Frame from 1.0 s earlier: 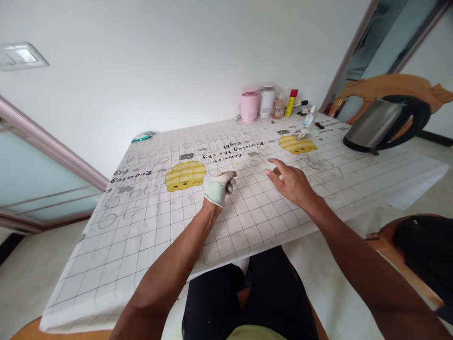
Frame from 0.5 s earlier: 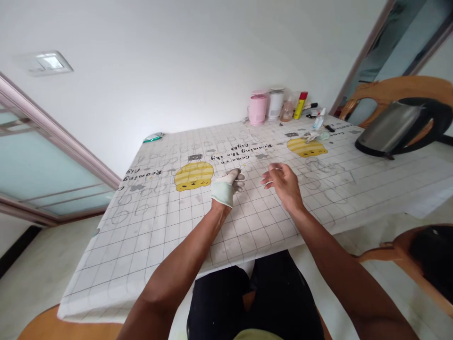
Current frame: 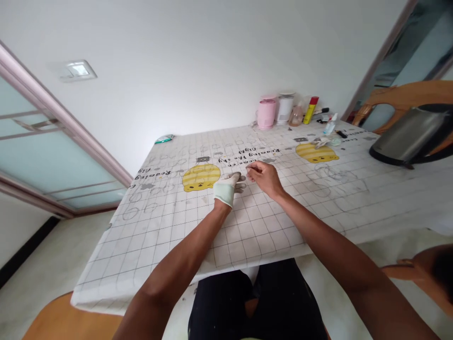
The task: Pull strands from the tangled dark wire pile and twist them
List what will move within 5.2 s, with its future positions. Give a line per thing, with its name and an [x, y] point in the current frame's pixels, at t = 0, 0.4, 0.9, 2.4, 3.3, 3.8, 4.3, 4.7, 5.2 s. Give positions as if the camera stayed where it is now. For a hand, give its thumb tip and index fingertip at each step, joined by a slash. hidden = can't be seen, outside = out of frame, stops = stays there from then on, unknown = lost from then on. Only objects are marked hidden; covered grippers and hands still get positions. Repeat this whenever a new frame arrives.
thin dark wire strand: [245, 172] [234, 170] [238, 174] [170, 204] [166, 206] [163, 209] hidden hidden hidden
left hand: [241, 172]/[242, 173] [232, 173]/[230, 169] [234, 175]/[234, 173] unknown
right hand: [248, 169]/[246, 171] [239, 170]/[237, 171] [242, 173]/[240, 176] [175, 200]/[176, 202] [173, 199]/[174, 200] [218, 177]/[220, 182] [358, 166]/[357, 169] [347, 199]/[351, 201] [339, 206]/[345, 209]

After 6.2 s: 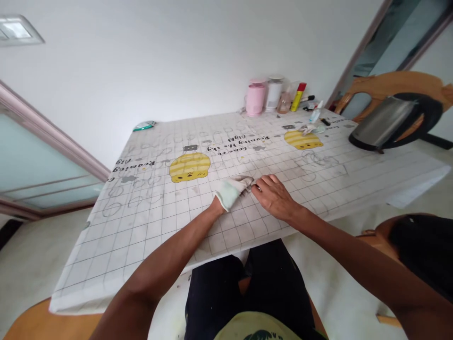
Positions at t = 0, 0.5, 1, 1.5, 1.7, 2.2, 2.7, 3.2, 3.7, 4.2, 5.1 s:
left hand: [251, 179]/[255, 180] [242, 175]/[245, 180] [243, 177]/[246, 181] [243, 175]/[245, 177] [244, 177]/[246, 178] [245, 177]/[243, 180] [247, 186]/[247, 187] [242, 185]/[241, 186] [241, 180]/[240, 182] stops
right hand: [260, 188]/[255, 193] [265, 187]/[262, 180] [256, 175]/[253, 176] [250, 180]/[246, 178] [251, 183]/[245, 183] [253, 179]/[248, 178] [255, 185]/[258, 191] [260, 186]/[268, 191] [257, 182]/[261, 185] [255, 182]/[261, 182] [261, 180]/[254, 179]

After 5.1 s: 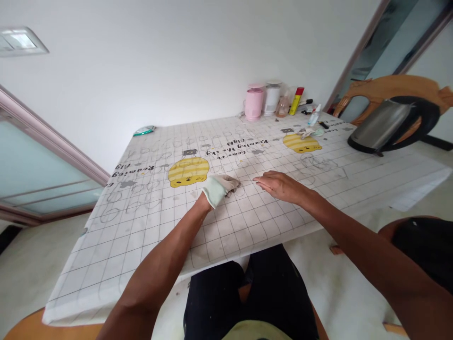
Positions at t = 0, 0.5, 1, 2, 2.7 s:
thin dark wire strand: [246, 184] [236, 176] [232, 172] [234, 173] [228, 174]
left hand: [238, 183]/[240, 185] [234, 170]/[231, 173] [229, 175]/[230, 178] [232, 177]/[233, 180] [226, 177]/[228, 177]
right hand: [259, 184]/[252, 183] [242, 175]/[245, 182] [234, 169]/[233, 173] [237, 156]/[231, 161] [229, 172]/[229, 175]

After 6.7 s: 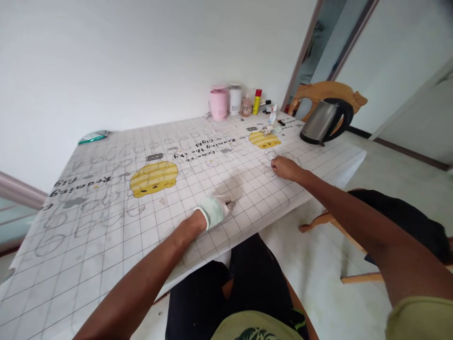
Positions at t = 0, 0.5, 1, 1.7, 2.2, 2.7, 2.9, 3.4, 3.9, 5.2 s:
thin dark wire strand: [271, 167] [257, 169] [223, 176] [214, 183] [213, 180] [216, 190] [218, 195] [216, 197] [221, 185] [209, 172]
left hand: [234, 201]/[228, 210] [229, 193]/[230, 195] [215, 181]/[221, 182] [210, 178]/[214, 181] [213, 177]/[215, 185] [221, 195]/[222, 200] [222, 210]/[222, 210] [223, 203]/[224, 205] [220, 187]/[220, 184] [206, 178]/[207, 175]
right hand: [275, 168]/[274, 170] [260, 165]/[258, 165] [227, 174]/[225, 174] [217, 184]/[216, 185] [216, 168]/[210, 169] [214, 172]/[216, 180] [211, 185]/[218, 192] [212, 178]/[215, 190] [220, 164]/[223, 174] [214, 164]/[212, 170]

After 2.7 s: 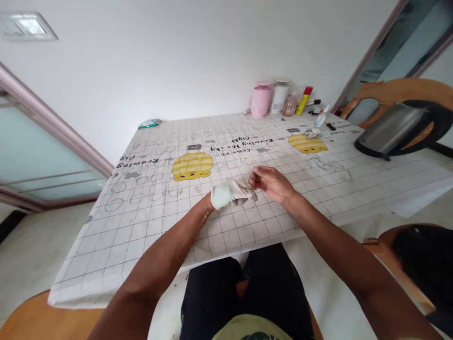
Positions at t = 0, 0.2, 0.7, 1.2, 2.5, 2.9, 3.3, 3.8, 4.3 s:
thin dark wire strand: [252, 188] [253, 194] [251, 195] [257, 183] [245, 168] [244, 171] [241, 172] [243, 176] [240, 176]
left hand: [257, 194]/[256, 200] [255, 209]/[254, 209] [257, 202]/[257, 205] [256, 185]/[255, 183] [241, 173]/[241, 172] unknown
right hand: [254, 169]/[254, 178] [248, 182]/[252, 190] [250, 175]/[251, 188] [261, 162]/[261, 173] [254, 161]/[249, 167] [251, 164]/[247, 172] [248, 168]/[245, 175] [245, 174]/[242, 176] [243, 179]/[239, 184]

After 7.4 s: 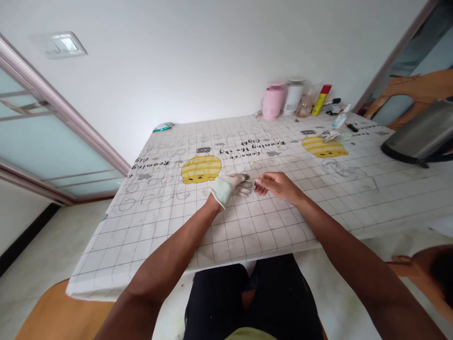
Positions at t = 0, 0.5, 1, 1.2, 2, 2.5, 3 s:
thin dark wire strand: [252, 183] [247, 176] [245, 189] [245, 191] [245, 191] [243, 191] [205, 192]
left hand: [248, 176]/[250, 179] [234, 164]/[236, 172] [229, 165]/[232, 171] [236, 172]/[236, 171] unknown
right hand: [257, 179]/[256, 185] [249, 175]/[255, 184] [246, 188]/[255, 194] [245, 191]/[255, 196] [246, 190]/[254, 196] [240, 188]/[250, 194] [201, 188]/[209, 191]

